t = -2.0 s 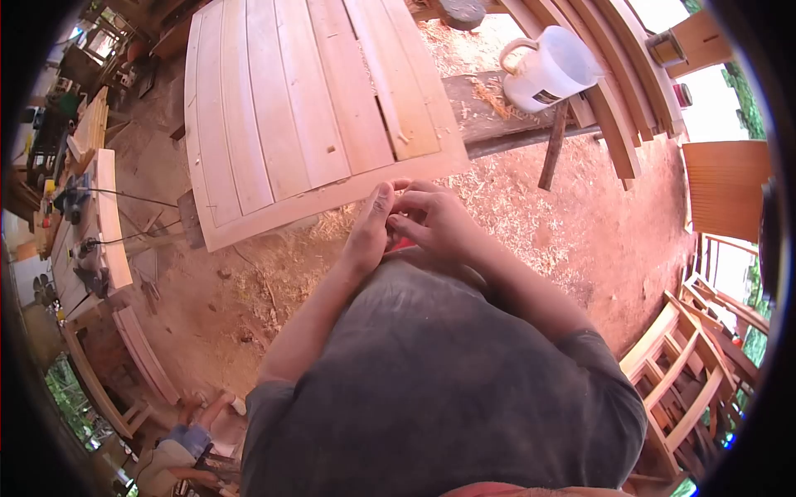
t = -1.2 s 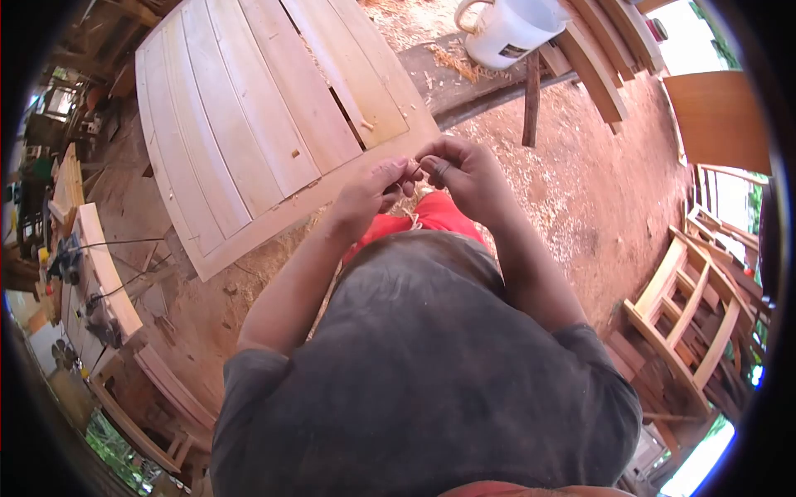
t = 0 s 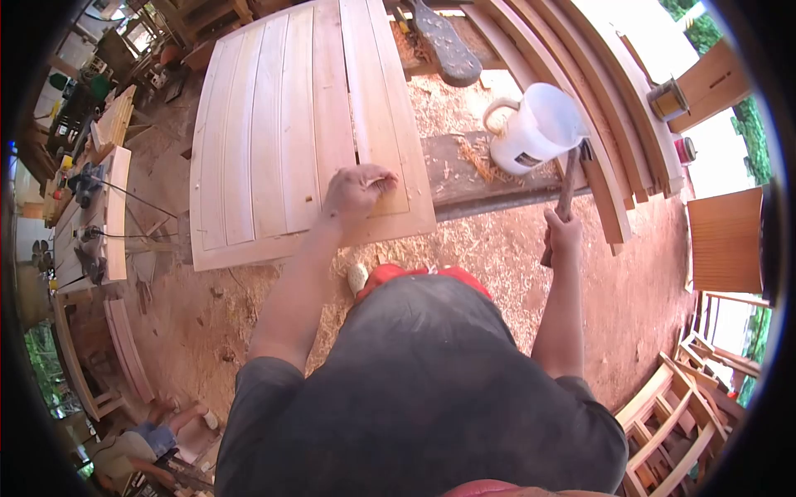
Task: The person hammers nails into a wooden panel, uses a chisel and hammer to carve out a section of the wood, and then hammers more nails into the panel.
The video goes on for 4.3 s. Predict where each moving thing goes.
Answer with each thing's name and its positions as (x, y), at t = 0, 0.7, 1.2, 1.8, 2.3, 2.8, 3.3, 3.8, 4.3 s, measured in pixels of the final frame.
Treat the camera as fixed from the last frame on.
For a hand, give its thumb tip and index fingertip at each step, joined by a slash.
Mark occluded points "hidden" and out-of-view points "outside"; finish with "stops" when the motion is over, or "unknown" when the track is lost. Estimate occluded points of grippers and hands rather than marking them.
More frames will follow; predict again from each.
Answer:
claw hammer with wooden handle: (567, 189) (571, 204) (471, 215) (452, 201) (435, 189) (450, 204) (402, 210) (399, 201) (425, 209)
thin metal nail: hidden hidden hidden hidden hidden hidden hidden (419, 243) (346, 181)
left hand: (391, 183)/(391, 177) (388, 181)/(389, 177) (392, 184)/(392, 178) (391, 184)/(392, 179) (393, 186)/(394, 180) (383, 208)/(406, 206) (389, 231)/(433, 247) (390, 255)/(404, 258) (339, 190)/(341, 186)
right hand: (546, 211)/(553, 216) (548, 218)/(546, 219) (458, 251)/(466, 242) (444, 242)/(456, 211) (439, 234)/(448, 196) (432, 255)/(448, 240) (401, 262)/(412, 247) (397, 254)/(404, 241) (421, 255)/(435, 251)

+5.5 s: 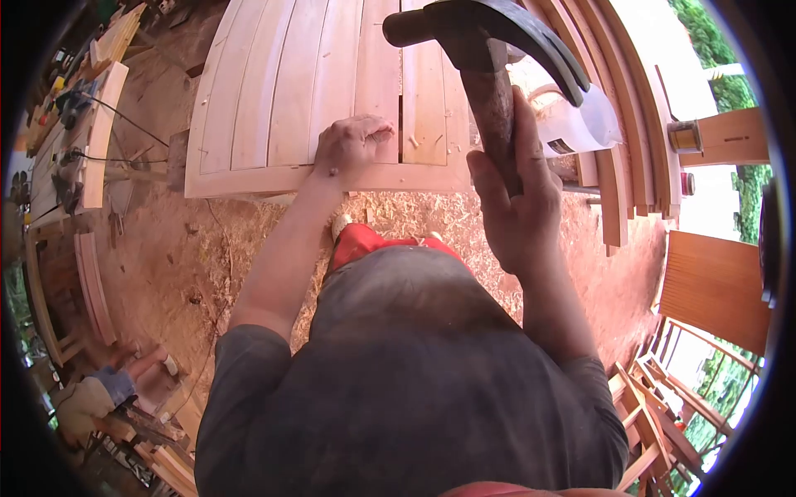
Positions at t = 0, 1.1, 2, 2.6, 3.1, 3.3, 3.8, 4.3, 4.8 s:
claw hammer with wooden handle: (493, 109) (424, 154) (432, 141) (441, 142) (434, 145) (412, 135) (387, 130) (382, 124) (393, 128)
thin metal nail: hidden hidden (403, 204) (335, 125) (336, 129) stops
left hand: (387, 131)/(387, 127) (381, 162)/(441, 188) (389, 213)/(391, 206) (330, 130)/(335, 123) (338, 130)/(338, 127) (337, 130)/(339, 127) (337, 130)/(337, 128) (337, 132)/(340, 128) (268, 135)/(335, 118)
right hand: (470, 158)/(506, 88) (419, 214)/(421, 208) (422, 207)/(425, 201) (426, 207)/(427, 174) (427, 205)/(426, 175) (413, 198)/(412, 149) (397, 179)/(390, 114) (394, 174)/(378, 115) (389, 190)/(383, 162)

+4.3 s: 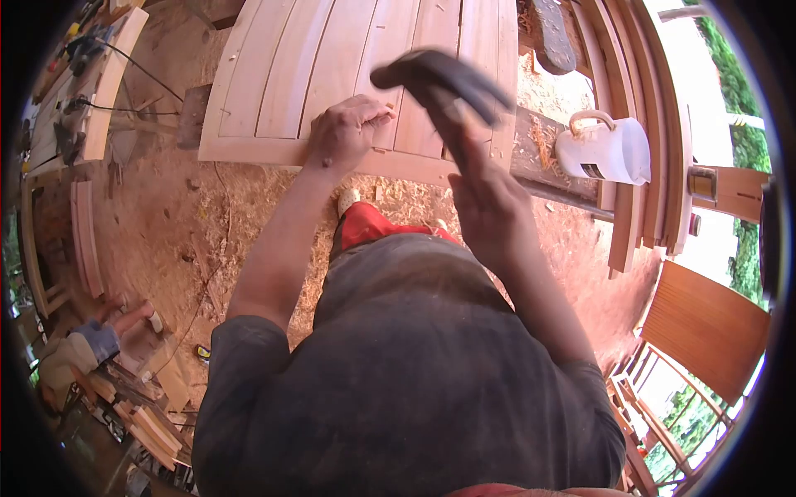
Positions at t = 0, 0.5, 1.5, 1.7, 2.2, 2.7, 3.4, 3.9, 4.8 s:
claw hammer with wooden handle: (455, 127) (459, 130) (415, 125) (404, 123) (432, 128) (391, 130) (372, 109) (368, 116) (335, 117)
thin metal nail: hidden hidden (402, 180) (365, 165) (328, 100) (331, 102) (333, 103) hidden hidden
left hand: (384, 116)/(388, 112) (322, 111)/(392, 104) (393, 180)/(402, 174) (357, 156)/(363, 155) (327, 103)/(329, 99) (334, 105)/(336, 102) (335, 107)/(337, 104) (301, 115)/(326, 106) (313, 143)/(350, 164)
right hand: (453, 179)/(458, 118) (443, 193)/(442, 164) (408, 189)/(411, 182) (399, 184)/(396, 169) (403, 183)/(415, 142) (370, 189)/(392, 132) (360, 170)/(381, 98) (351, 177)/(351, 137) (328, 180)/(330, 172)

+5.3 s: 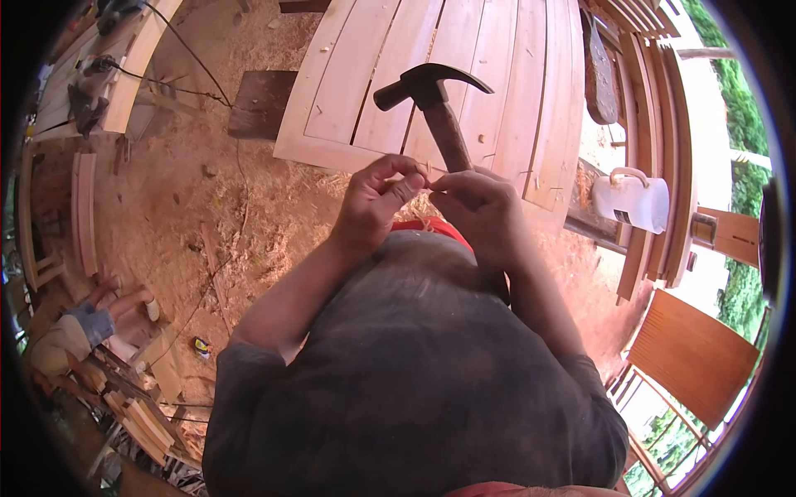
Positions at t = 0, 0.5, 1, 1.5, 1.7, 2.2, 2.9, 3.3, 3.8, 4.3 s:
claw hammer with wooden handle: (449, 139) (492, 147) (488, 145) (467, 137) (450, 147) (569, 214) (580, 260) (578, 259) (581, 257) (586, 251)
thin metal nail: (427, 181) (389, 122) (388, 123) (387, 124) (385, 126) (398, 129) (419, 134) stops
left hand: (417, 178)/(424, 175) (394, 122)/(392, 118) (392, 122)/(393, 116) (389, 124)/(392, 118) (389, 122)/(388, 118) (393, 132)/(396, 122) (562, 196)/(558, 184) (561, 194)/(555, 186) stops
right hand: (437, 199)/(437, 185) (472, 197)/(478, 166) (475, 200)/(498, 139) (464, 200)/(484, 132) (456, 205)/(461, 145) (550, 245)/(578, 219) (571, 287)/(587, 261) (568, 286)/(586, 260) (571, 283)/(588, 261) (583, 261)/(577, 238)

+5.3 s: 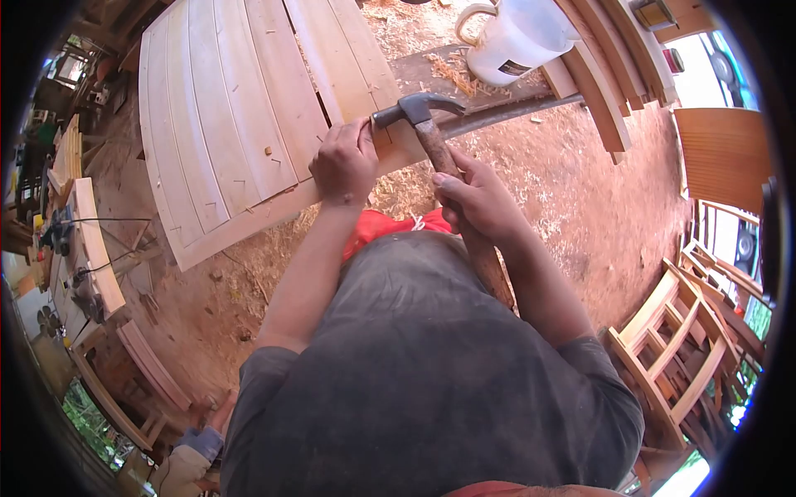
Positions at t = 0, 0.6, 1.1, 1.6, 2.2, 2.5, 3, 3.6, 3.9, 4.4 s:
claw hammer with wooden handle: (442, 159) (457, 160) (448, 163) (442, 165) (435, 159) (436, 159) (446, 155) (435, 166) (461, 157) (477, 178)
right hand: (436, 180)/(428, 156) (453, 188)/(445, 154) (449, 194)/(445, 155) (444, 200)/(444, 158) (442, 195)/(447, 152) (439, 198)/(443, 154) (446, 199)/(453, 157) (444, 201)/(450, 158) (458, 199)/(464, 165) (467, 197)/(480, 199)

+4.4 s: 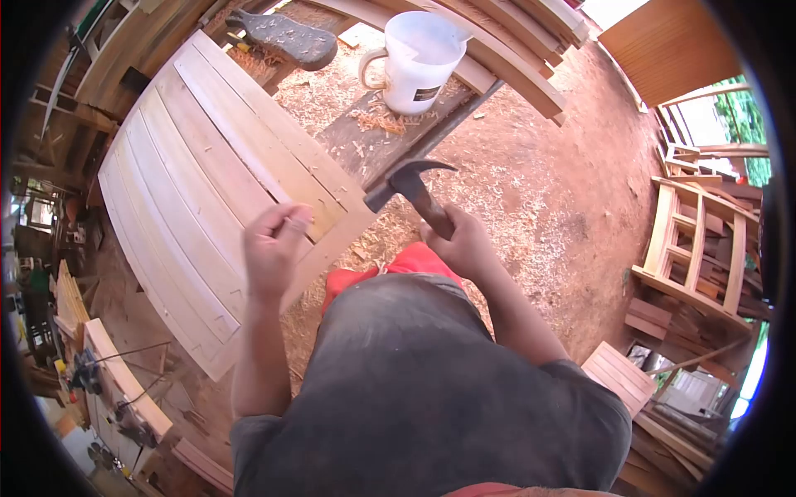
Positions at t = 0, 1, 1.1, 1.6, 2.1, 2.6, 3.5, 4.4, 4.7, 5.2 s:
claw hammer with wooden handle: (430, 211) (506, 163) (510, 156) (503, 170) (509, 175) (493, 170) (459, 217) (461, 197) stops
chisel with yellow and black handle: hidden outside outside (249, 8) (223, 21) (266, 62) (233, 180) (262, 166) (282, 143) (292, 134)
left hand: (304, 211)/(306, 211) outside outside (248, 43)/(238, 50) (236, 33)/(224, 42) (240, 24)/(224, 8) (261, 173)/(254, 163) (311, 176)/(300, 167) (332, 154)/(320, 147) (341, 151)/(325, 145)
right hand: (428, 231)/(442, 227) (517, 177)/(521, 171) (520, 173)/(525, 168) (505, 183)/(516, 184) (511, 187)/(521, 187) (502, 187)/(512, 181) (453, 235)/(468, 236) (457, 217)/(472, 216) stops

